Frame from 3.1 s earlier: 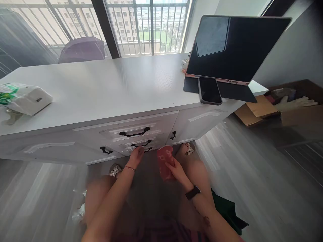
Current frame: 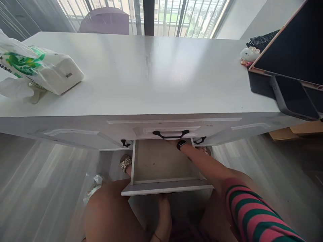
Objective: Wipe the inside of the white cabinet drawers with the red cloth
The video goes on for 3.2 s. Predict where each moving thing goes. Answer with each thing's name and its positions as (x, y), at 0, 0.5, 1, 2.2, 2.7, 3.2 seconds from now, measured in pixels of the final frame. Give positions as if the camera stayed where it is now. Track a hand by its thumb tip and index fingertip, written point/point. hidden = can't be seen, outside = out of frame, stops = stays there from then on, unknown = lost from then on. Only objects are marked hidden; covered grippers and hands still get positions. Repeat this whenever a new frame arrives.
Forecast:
red cloth: hidden (146, 172) hidden (175, 165) (137, 171) (164, 168)
white drawer with black handle: (168, 189) (161, 187) (163, 187) (165, 165) stops
left hand: (167, 188)/(164, 183) (167, 186)/(164, 180) (167, 187)/(164, 181) (165, 170)/(164, 171) (162, 170)/(173, 165) (168, 170)/(167, 168)

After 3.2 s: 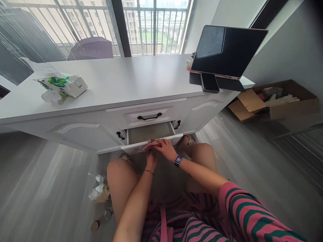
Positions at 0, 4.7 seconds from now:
white drawer with black handle: (152, 144) (156, 130)
left hand: (155, 147)/(153, 145) (175, 160)/(172, 156)

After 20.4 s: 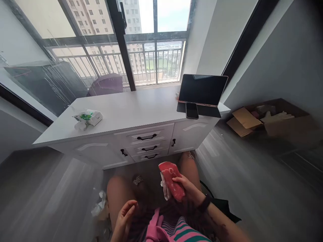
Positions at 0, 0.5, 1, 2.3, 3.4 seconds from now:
red cloth: (171, 180) (166, 177) (179, 183) hidden (167, 152)
white drawer with black handle: (146, 136) (146, 136) (147, 136) (148, 155) (155, 167)
left hand: (135, 205)/(135, 202) (142, 147)/(142, 149) (145, 140)/(144, 141) unknown
right hand: (173, 180)/(170, 174) (168, 176)/(164, 170) (180, 183)/(178, 184) (151, 167)/(147, 158) (158, 184)/(150, 172)

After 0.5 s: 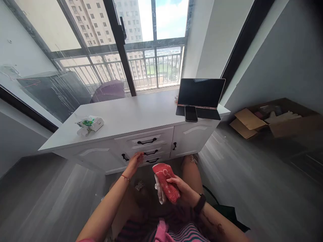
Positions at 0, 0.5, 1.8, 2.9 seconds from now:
red cloth: (166, 182) (179, 188) hidden (167, 156)
white drawer with black handle: (146, 140) (146, 140) (148, 159) (154, 172)
left hand: (142, 152)/(142, 154) (145, 144)/(143, 145) unknown
right hand: (167, 181)/(164, 175) (180, 188)/(178, 190) (151, 172)/(147, 163) (158, 189)/(150, 177)

